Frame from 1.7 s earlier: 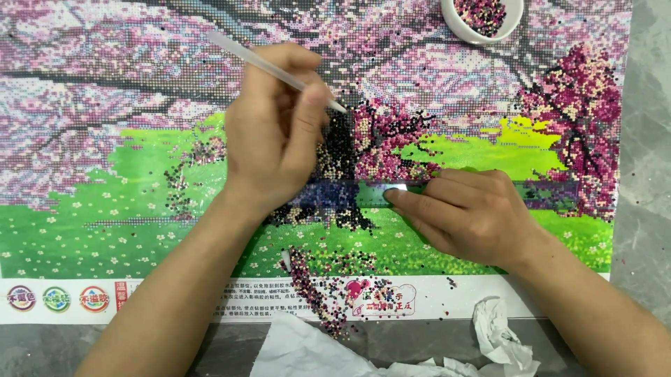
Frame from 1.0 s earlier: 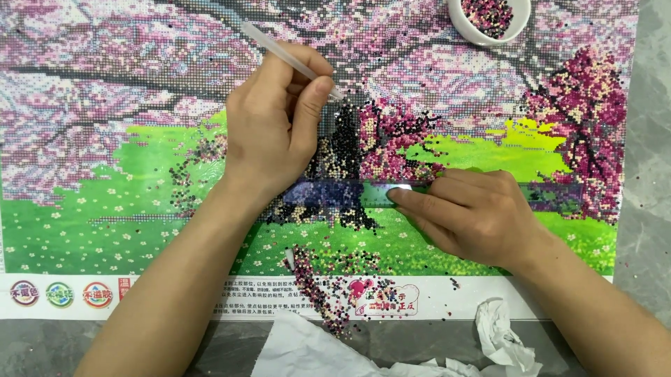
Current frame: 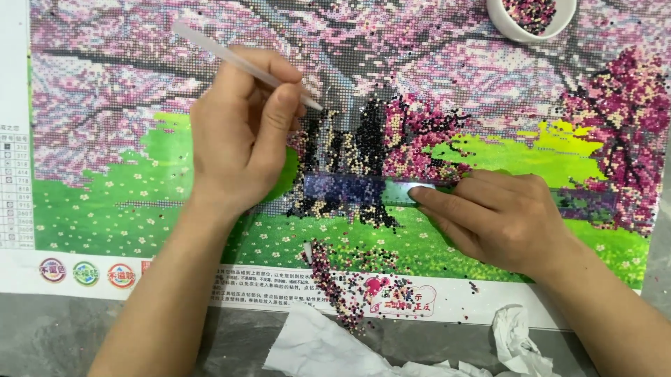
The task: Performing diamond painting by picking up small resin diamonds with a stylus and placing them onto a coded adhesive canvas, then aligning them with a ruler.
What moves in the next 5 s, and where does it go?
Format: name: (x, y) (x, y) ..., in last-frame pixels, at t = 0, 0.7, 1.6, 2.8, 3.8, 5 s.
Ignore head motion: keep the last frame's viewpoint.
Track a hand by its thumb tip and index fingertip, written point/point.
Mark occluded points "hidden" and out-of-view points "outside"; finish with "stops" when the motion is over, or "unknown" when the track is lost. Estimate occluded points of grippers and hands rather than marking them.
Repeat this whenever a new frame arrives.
translucent white stylus pen: (247, 66) (296, 96) (293, 91) (280, 81) (268, 72) (353, 127)
transparent blue ruler: (457, 196) (457, 196) (457, 196) (457, 196) (458, 152) (471, 152)
left hand: (294, 84)/(297, 78) (320, 108)/(322, 105) (321, 106)/(321, 107) (311, 101)/(316, 92) (307, 92)/(308, 83) (299, 142)/(322, 155)
right hand: (428, 204)/(418, 193) (429, 204)/(417, 191) (430, 202)/(417, 192) (427, 203)/(416, 193) (433, 156)/(427, 143) (432, 166)/(419, 138)

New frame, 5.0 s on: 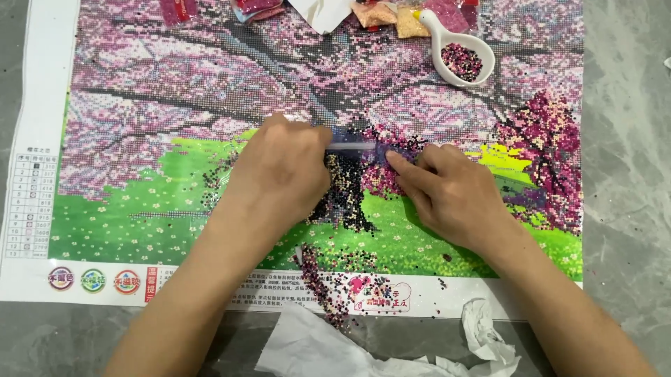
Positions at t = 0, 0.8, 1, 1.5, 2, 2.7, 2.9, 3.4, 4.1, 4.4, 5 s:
translucent white stylus pen: (335, 147) (343, 222) (343, 223) (341, 219) (295, 147) (292, 121) (295, 122) (286, 115) (297, 125) (297, 126) (302, 130)
transparent blue ruler: (430, 168) (430, 166) (430, 166) (431, 165) (414, 185) stops
left hand: (292, 158)/(311, 169) (354, 250)/(365, 244) (354, 251)/(365, 245) (352, 253)/(365, 245) (332, 167)/(344, 157) (321, 125)/(317, 123) (322, 126)/(318, 125) (318, 120)/(314, 122) (324, 128)/(320, 131) (325, 128)/(321, 131) (327, 133)/(322, 132)
right hand: (400, 180)/(388, 157) (414, 174)/(399, 155) (416, 173)/(398, 155) (416, 173)/(399, 155) (391, 202)/(389, 183) stops

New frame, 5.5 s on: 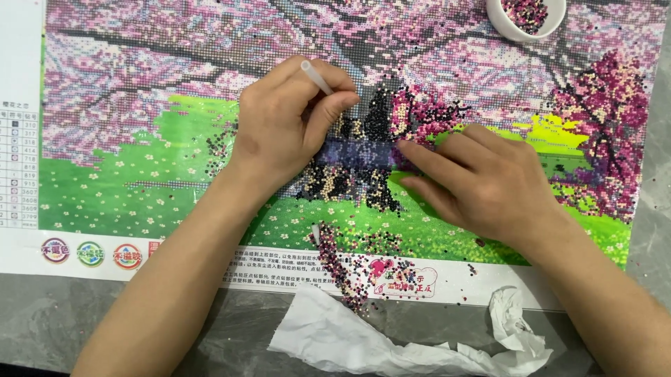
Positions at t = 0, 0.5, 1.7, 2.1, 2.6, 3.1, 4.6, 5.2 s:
translucent white stylus pen: (322, 83) (322, 87) (263, 45) (276, 49) (336, 88) (306, 71) (335, 86) (321, 77)
left hand: (354, 90)/(348, 91) (349, 94)/(346, 91) (287, 41)/(298, 49) (302, 53)/(308, 71) (344, 97)/(315, 124) (317, 83)/(303, 119) (341, 104)/(318, 133) (328, 93)/(325, 127)
right hand: (397, 178)/(404, 149) (358, 152)/(360, 106) (346, 171)/(348, 110) (345, 169)/(345, 106) (345, 170)/(347, 112) (375, 154)/(389, 107) (372, 144)/(378, 87) (351, 173)/(343, 103)

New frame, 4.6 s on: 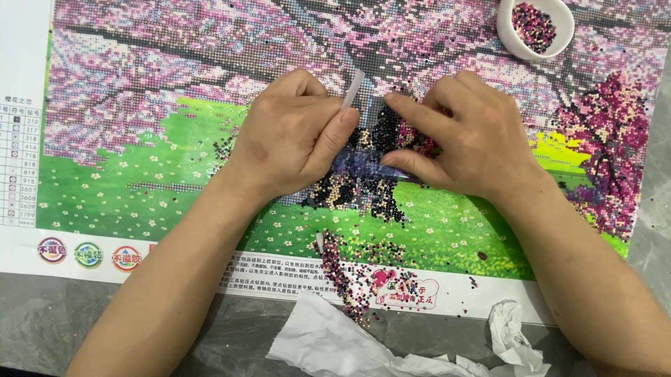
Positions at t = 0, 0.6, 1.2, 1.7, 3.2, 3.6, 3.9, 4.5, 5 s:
translucent white stylus pen: (349, 98) (336, 89) (292, 72) (312, 104) (338, 129) (337, 134) (336, 135) (331, 124) (344, 111)
left hand: (355, 117)/(329, 143) (343, 106)/(335, 137) (295, 68)/(328, 108) (308, 67)/(343, 141) (342, 136)/(380, 153) (347, 144)/(382, 154) (356, 152)/(387, 149) (349, 133)/(379, 131) (376, 126)/(392, 123)
right hand: (381, 156)/(390, 100) (359, 184)/(354, 115) (358, 185)/(356, 120) (384, 151)/(402, 120) (394, 215)/(403, 189) (396, 209)/(405, 184) (399, 202)/(412, 173) (394, 184)/(408, 149) (531, 139)/(531, 114)

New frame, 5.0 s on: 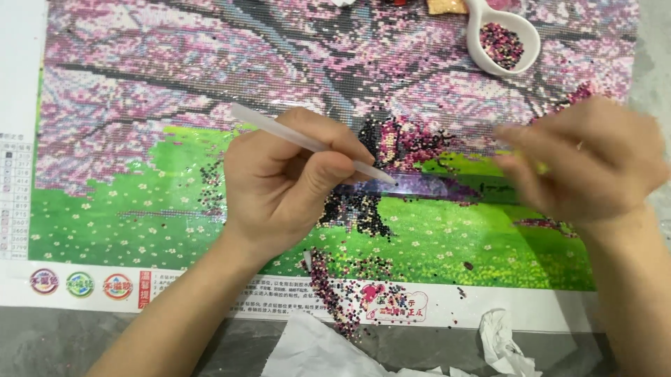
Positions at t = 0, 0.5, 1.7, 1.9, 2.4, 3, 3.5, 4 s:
translucent white stylus pen: (313, 145) (430, 77) (458, 117) (460, 121) (462, 124) (456, 106) (457, 107) (447, 95)
left hand: (342, 159)/(362, 152) (468, 93)/(458, 90) (482, 131)/(468, 119) (483, 133)/(470, 123) (483, 136)/(472, 127) (471, 121)/(464, 115) (472, 122)/(466, 117) (463, 110)/(460, 106)
right hand: (503, 156)/(501, 132) (452, 221)/(461, 182) (459, 193)/(481, 133) (460, 193)/(480, 133) (457, 194)/(476, 136) (454, 192)/(472, 135) (452, 192)/(472, 137) (454, 195)/(471, 140)

